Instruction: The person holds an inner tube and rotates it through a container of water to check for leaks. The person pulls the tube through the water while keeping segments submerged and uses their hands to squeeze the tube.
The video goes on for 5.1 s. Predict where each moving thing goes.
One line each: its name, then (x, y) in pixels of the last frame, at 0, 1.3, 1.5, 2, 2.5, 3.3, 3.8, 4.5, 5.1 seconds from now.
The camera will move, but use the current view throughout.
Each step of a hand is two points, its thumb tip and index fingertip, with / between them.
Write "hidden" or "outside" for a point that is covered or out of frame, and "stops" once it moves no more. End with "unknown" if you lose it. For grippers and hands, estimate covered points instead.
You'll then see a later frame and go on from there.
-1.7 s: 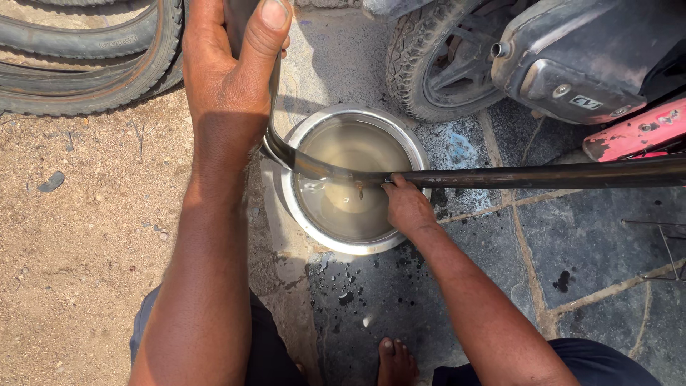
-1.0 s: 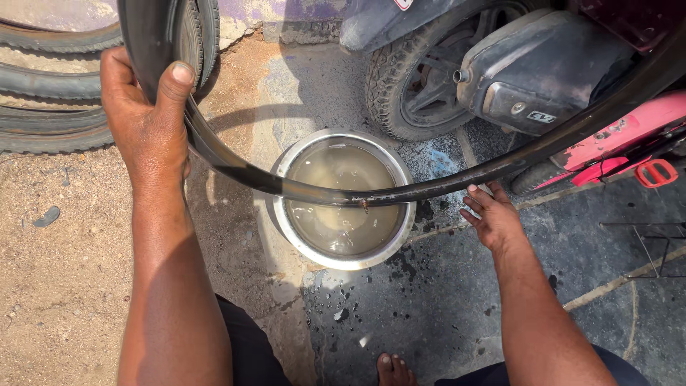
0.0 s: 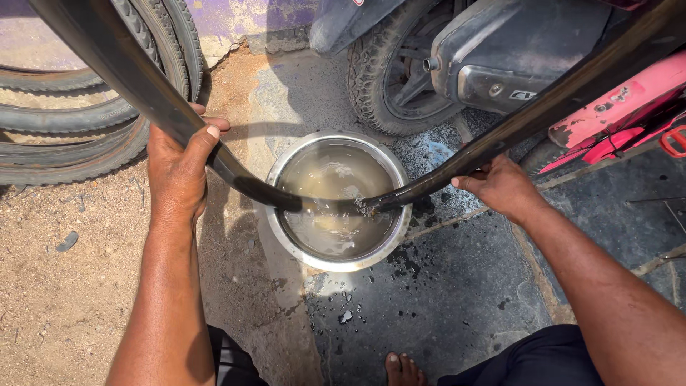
black rubber inner tube: (343, 206) (350, 206) (350, 207) (343, 205) (347, 203) (354, 204) (363, 202) stops
left hand: (212, 131)/(195, 108) (220, 134)/(200, 113) (221, 134)/(198, 113) (228, 135)/(203, 113) (258, 158)/(238, 134) (252, 167)/(234, 149) (257, 170)/(240, 162) (271, 180)/(259, 179) (295, 194)/(256, 189)
right hand: (453, 182)/(465, 156) (440, 185)/(447, 175) (441, 184)/(449, 175) (443, 174)/(452, 167) (460, 160)/(475, 148) (456, 163)/(471, 153) (464, 150)/(484, 140) (514, 132)/(537, 111) (576, 124)/(602, 106)

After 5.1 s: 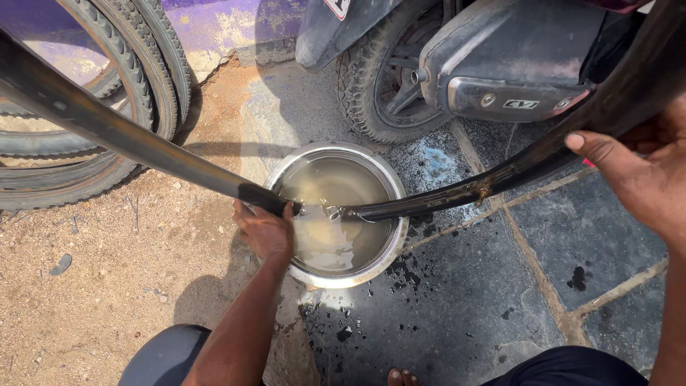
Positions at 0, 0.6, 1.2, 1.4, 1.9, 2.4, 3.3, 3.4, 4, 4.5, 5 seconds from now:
black rubber inner tube: (352, 213) (351, 216) (353, 214) (352, 219) (349, 221) (353, 223) (354, 223) (353, 221) (342, 225) (349, 221) (347, 217)
left hand: (291, 206)/(251, 202) (259, 192)/(224, 202) (49, 130)/(17, 102) (73, 118)/(27, 68) (85, 92)/(62, 77) outside/(46, 97) (146, 129)/(113, 112) (165, 139)/(134, 118) (240, 167)/(213, 152) (249, 188)/(229, 177) (260, 194)/(246, 192)
right hand: (570, 134)/(598, 115) (637, 106)/(667, 91) (594, 182)/(596, 151) (509, 208)/(503, 174) (443, 180)/(455, 165) (417, 197)/(433, 181) (437, 189)/(455, 166) (443, 182)/(463, 158) (468, 162)/(495, 137) (477, 167)/(500, 146) (486, 170)/(501, 150)

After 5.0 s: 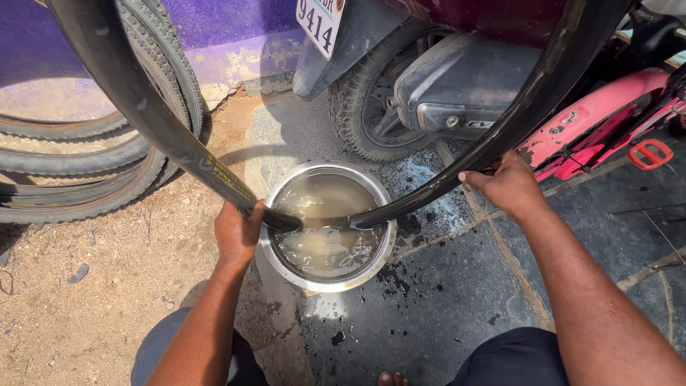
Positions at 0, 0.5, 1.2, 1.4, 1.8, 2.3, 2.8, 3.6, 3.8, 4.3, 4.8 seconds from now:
left hand: (263, 204)/(251, 203) (274, 214)/(264, 215) (290, 223)/(256, 227) (289, 224)/(274, 225) (145, 174)/(63, 145) (95, 126)/(66, 122) (92, 95)/(90, 83) unknown
right hand: (464, 178)/(478, 161) (495, 160)/(512, 145) (531, 152)/(560, 125) (539, 146)/(571, 126) (558, 128)/(599, 85) (475, 191)/(490, 161) (429, 190)/(444, 170) (403, 205)/(415, 187) (415, 194)/(428, 172) (424, 191)/(443, 169) (434, 185)/(451, 164)

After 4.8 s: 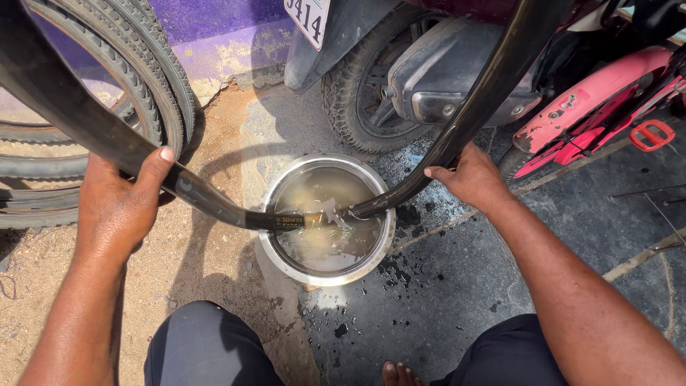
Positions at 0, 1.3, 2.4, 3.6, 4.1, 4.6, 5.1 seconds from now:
black rubber inner tube: (337, 217) (339, 215) (333, 216) (329, 213) (324, 206) (324, 213) (324, 215)
left hand: (163, 153)/(131, 139) (232, 197)/(218, 197) (261, 209)/(254, 211) (286, 218)/(245, 221) (137, 243)/(104, 213) (79, 162)/(33, 148) (76, 134)/(53, 121)
right hand: (428, 172)/(444, 150) (445, 162)/(463, 139) (461, 163)/(478, 143) (522, 138)/(547, 107) (539, 119)/(574, 82) (464, 160)/(483, 131) (409, 172)/(428, 137)

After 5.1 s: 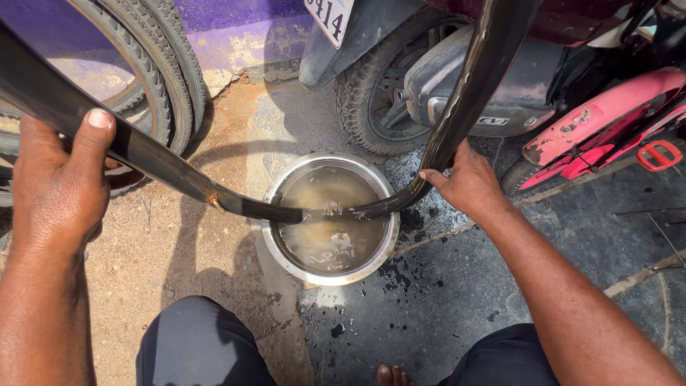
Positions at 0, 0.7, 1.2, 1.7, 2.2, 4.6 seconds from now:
black rubber inner tube: (338, 214) (339, 215) (340, 214) (346, 213) (345, 216) (321, 215)
left hand: (99, 116)/(76, 102) (104, 118)/(84, 107) (176, 161)/(149, 149) (219, 186)/(207, 178) (248, 205)/(243, 187) (235, 213)/(209, 220)
right hand: (423, 176)/(445, 142) (420, 177)/(443, 138) (437, 168)/(466, 130) (451, 156)/(484, 119) (471, 135)/(511, 95) unknown

